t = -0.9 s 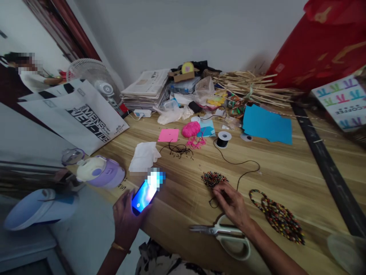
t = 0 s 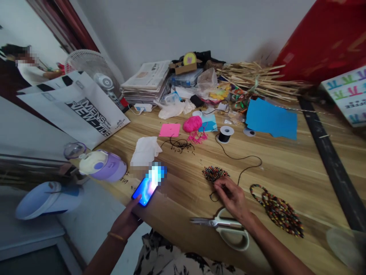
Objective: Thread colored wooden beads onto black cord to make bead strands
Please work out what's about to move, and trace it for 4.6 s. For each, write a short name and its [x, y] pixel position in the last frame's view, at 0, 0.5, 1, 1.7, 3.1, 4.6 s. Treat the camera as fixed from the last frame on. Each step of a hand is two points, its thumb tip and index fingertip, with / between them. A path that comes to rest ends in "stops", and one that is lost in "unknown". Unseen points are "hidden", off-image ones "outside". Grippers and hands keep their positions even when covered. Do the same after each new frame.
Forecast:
small black device: [137, 219] [138, 218] [138, 219] [118, 205] hidden hidden
left hand: [143, 197]/[142, 190] [144, 197]/[142, 190] [144, 196]/[145, 191] [114, 199]/[114, 195] [226, 188]/[225, 175] [220, 177]/[219, 180]
right hand: [217, 187]/[215, 189] [217, 186]/[215, 188] [217, 186]/[215, 188] [217, 187]/[215, 188] [225, 186]/[222, 185] [221, 182]/[220, 182]

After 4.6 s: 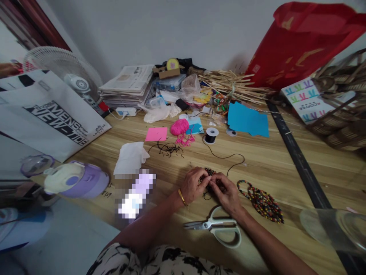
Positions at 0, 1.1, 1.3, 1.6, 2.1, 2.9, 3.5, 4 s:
left hand: [210, 178]/[209, 181] [209, 176]/[206, 181] [209, 175]/[206, 180] [209, 175]/[207, 179] [207, 173]/[206, 177] [194, 181]/[197, 182] stops
right hand: [211, 182]/[210, 183] [212, 181]/[209, 182] [212, 180]/[209, 181] [213, 180]/[210, 181] [218, 176]/[216, 178] [229, 172]/[228, 174] [221, 174]/[221, 176] [222, 175]/[219, 176]

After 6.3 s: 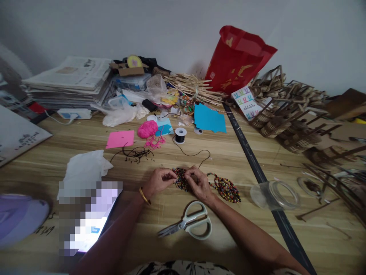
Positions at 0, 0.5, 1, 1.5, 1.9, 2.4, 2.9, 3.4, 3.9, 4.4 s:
left hand: [176, 180]/[177, 181] [178, 180]/[178, 178] [178, 179]/[178, 177] [178, 179]/[179, 178] [178, 179]/[179, 178] [179, 180]/[180, 179] [180, 182]/[179, 180] [180, 182]/[179, 181] [180, 181]/[178, 182] [171, 171]/[170, 173]
right hand: [187, 176]/[186, 179] [185, 180]/[184, 183] [184, 180]/[184, 183] [184, 180]/[183, 183] [184, 180]/[183, 183] [184, 180]/[182, 183] [183, 182]/[182, 183] [183, 181]/[182, 183] [182, 184]/[182, 183] [183, 185]/[182, 181]

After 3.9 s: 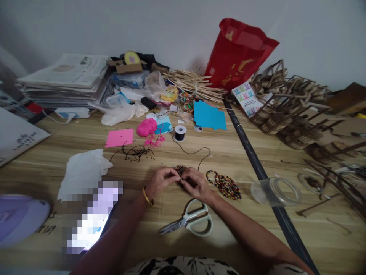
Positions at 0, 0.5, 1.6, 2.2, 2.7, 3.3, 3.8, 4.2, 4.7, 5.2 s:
left hand: [180, 179]/[179, 180] [171, 170]/[170, 171] [169, 171]/[167, 173] [170, 172]/[167, 173] [176, 177]/[173, 178] [180, 183]/[180, 186] [180, 184]/[181, 188] [178, 180]/[178, 183] stops
right hand: [182, 182]/[182, 181] [183, 183]/[182, 179] [184, 183]/[179, 183] [184, 192]/[180, 192] [191, 189]/[188, 192] [193, 196]/[190, 197] [190, 195]/[187, 188] [177, 184]/[179, 182] [178, 184]/[179, 185] [180, 183]/[180, 184]

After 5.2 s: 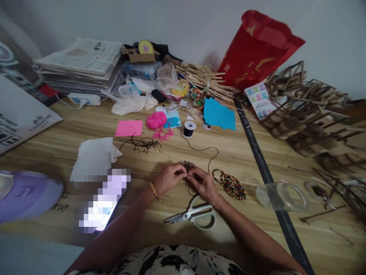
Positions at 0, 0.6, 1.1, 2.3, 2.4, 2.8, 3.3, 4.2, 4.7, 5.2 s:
left hand: [186, 175]/[186, 176] [187, 174]/[186, 177] [187, 174]/[186, 177] [173, 171]/[177, 170] [173, 170]/[177, 171] [175, 171]/[179, 172] [177, 163]/[182, 158] [186, 170]/[191, 161] [179, 164]/[180, 161] [174, 176]/[176, 177]
right hand: [188, 177]/[188, 178] [188, 177]/[188, 177] [189, 176]/[189, 177] [190, 175]/[190, 177] [190, 175]/[190, 177] [190, 175]/[190, 177] [191, 174]/[191, 176] [199, 166]/[200, 169] stops

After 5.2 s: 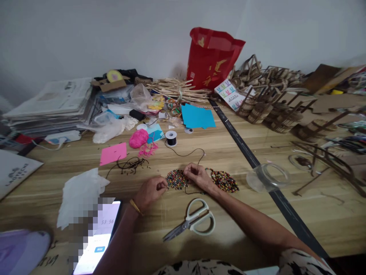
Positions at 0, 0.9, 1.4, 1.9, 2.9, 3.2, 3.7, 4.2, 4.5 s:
left hand: [165, 189]/[167, 189] [166, 188]/[167, 189] [166, 187]/[167, 189] [166, 184]/[167, 185] [176, 183]/[175, 181] [177, 184]/[175, 182] [178, 185]/[176, 183] stops
right hand: [184, 172]/[186, 174] [184, 171]/[185, 174] [185, 172]/[186, 174] [185, 172]/[186, 175] [182, 185]/[180, 187] stops

